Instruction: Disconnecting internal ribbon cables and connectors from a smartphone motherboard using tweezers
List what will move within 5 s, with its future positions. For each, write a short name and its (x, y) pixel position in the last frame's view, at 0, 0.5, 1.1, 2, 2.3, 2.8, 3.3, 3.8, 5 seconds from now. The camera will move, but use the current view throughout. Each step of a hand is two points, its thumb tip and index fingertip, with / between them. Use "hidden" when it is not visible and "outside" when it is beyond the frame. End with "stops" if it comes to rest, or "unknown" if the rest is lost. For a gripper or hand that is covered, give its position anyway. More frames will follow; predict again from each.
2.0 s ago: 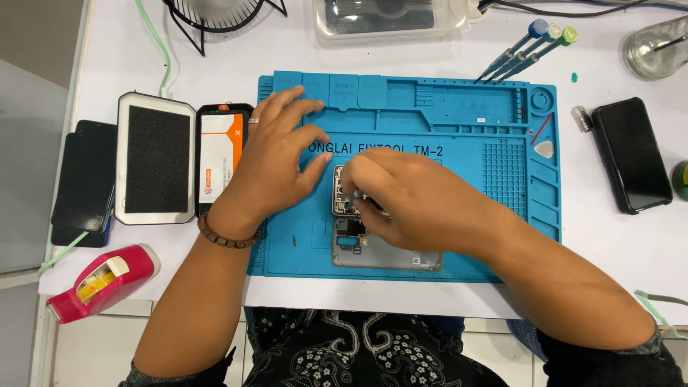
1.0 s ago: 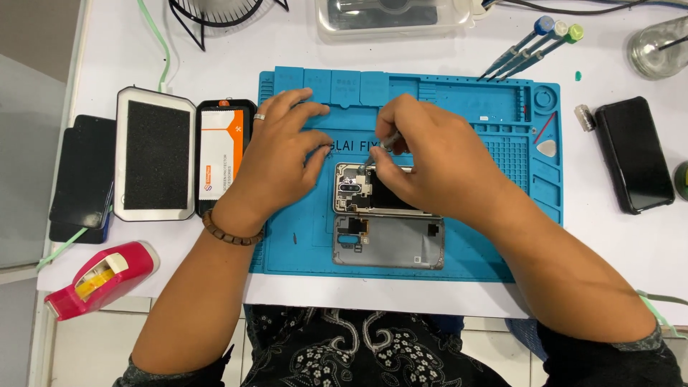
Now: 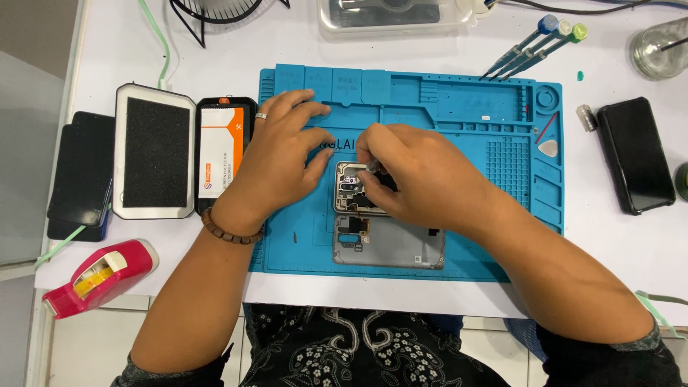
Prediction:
silver precision screwdriver: (373, 166) (372, 166) (366, 175) (359, 187) (359, 187) (360, 187) (361, 187) (360, 192) hidden
right hand: (364, 175)/(368, 163) (364, 175)/(368, 164) (354, 177)/(377, 183) (357, 204)/(371, 183) (361, 185)/(381, 190) (339, 184)/(377, 184) (351, 203)/(359, 181) (372, 188)/(358, 188) (361, 183)/(362, 182)

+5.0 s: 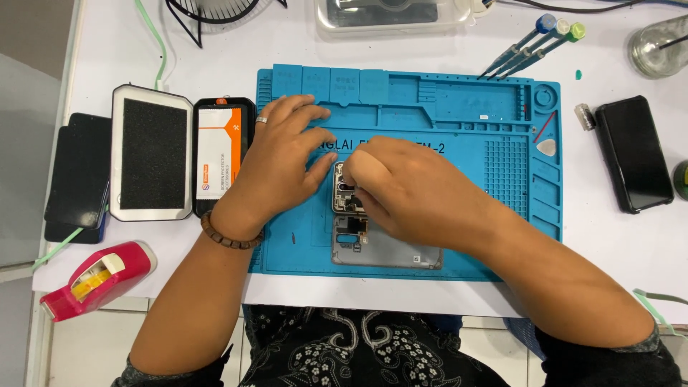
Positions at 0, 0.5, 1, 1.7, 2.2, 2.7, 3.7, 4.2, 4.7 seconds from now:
left hand: (335, 156)/(333, 143) (334, 155)/(332, 144) (334, 155)/(332, 144) (342, 177)/(338, 126) (342, 169)/(334, 103) (356, 162)/(337, 103) (353, 164)/(338, 106) (345, 154)/(334, 106) (343, 154)/(333, 110)
right hand: (360, 183)/(360, 183) (345, 177)/(376, 177) (356, 197)/(359, 179) (346, 180)/(373, 169) (351, 194)/(368, 167) (372, 188)/(357, 180) (364, 184)/(359, 177) (349, 176)/(370, 168) (338, 192)/(372, 166)

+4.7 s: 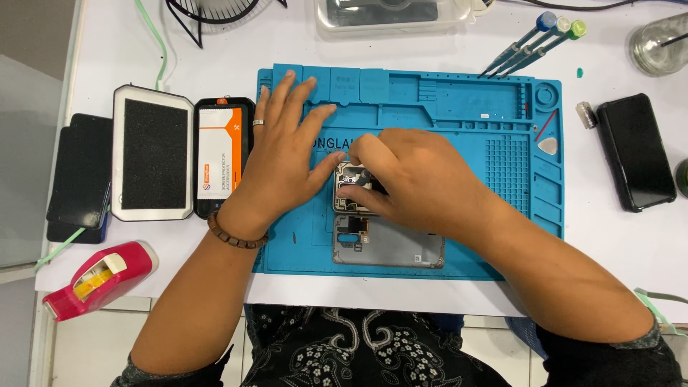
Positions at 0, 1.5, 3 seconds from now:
left hand: (344, 153)/(333, 110) (335, 152)/(333, 158) (336, 152)/(326, 104)
right hand: (338, 192)/(372, 165) (365, 183)/(362, 177) (360, 181)/(361, 175)

